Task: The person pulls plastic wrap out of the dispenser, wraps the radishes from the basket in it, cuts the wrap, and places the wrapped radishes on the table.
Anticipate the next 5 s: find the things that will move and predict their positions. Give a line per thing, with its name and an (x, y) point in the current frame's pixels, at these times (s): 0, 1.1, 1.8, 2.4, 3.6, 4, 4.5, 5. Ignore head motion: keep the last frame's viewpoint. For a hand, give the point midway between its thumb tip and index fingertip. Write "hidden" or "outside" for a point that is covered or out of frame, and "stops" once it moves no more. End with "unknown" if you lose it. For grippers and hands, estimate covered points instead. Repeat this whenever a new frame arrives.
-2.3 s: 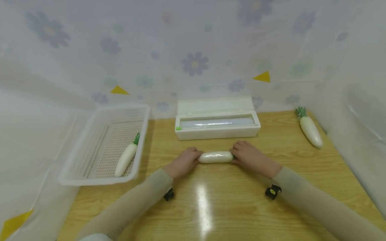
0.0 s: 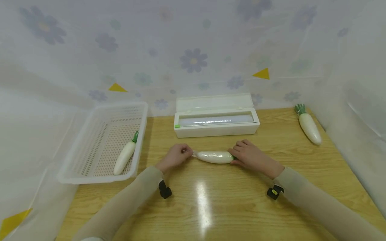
left hand: (195, 154) (206, 153) (208, 158) (199, 156) stops
right hand: (231, 158) (231, 158) (231, 157) (243, 152) (240, 149) stops

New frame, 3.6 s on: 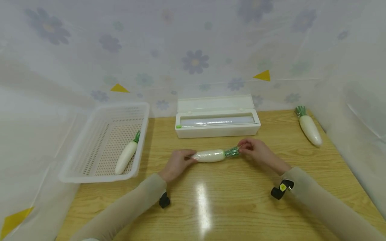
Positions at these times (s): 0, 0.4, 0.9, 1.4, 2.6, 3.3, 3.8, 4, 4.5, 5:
white radish with green top: (213, 156) (214, 156) (214, 157) (214, 155) (216, 166) (217, 165) (221, 169) (224, 169) (227, 168) (232, 167)
left hand: (199, 158) (200, 157) (200, 157) (202, 157) (207, 168) (209, 169) (215, 175) (218, 179) (219, 174) (212, 170)
right hand: (241, 150) (240, 149) (239, 151) (240, 151) (229, 164) (229, 169) (230, 167) (229, 164) (229, 169) (235, 167)

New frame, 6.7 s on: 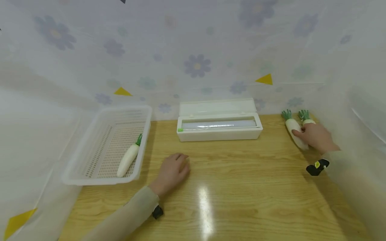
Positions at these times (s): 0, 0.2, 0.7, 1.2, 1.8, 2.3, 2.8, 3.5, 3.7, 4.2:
left hand: (190, 160) (184, 156) (180, 155) (183, 150) (188, 131) (187, 130) (188, 129) stops
right hand: (299, 134) (298, 134) (296, 130) (291, 122) (258, 124) (252, 128) stops

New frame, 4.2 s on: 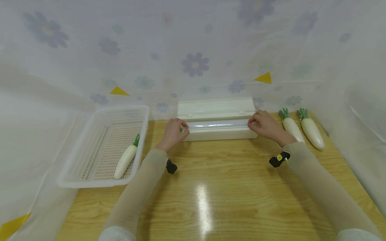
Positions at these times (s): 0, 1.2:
clear plastic wrap sheet: (218, 126) (218, 116)
left hand: (189, 129) (185, 110)
right hand: (250, 125) (257, 109)

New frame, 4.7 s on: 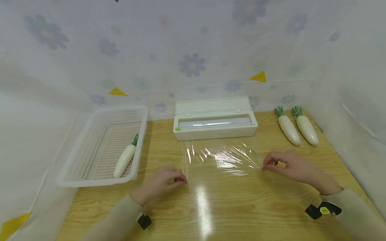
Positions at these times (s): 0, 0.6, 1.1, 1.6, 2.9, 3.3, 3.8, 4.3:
left hand: (187, 184) (188, 189) (188, 191) (191, 184) (181, 179) (152, 137) (129, 126) (135, 147)
right hand: (267, 168) (262, 184) (260, 183) (257, 175) (260, 177) stops

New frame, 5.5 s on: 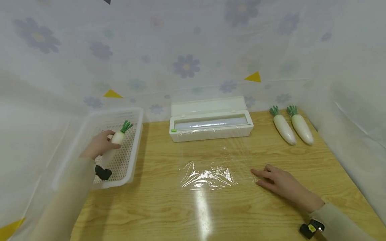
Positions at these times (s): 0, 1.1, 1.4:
white radish with green top: (116, 141) (130, 140) (148, 145)
left hand: (119, 141) (135, 139) (154, 146)

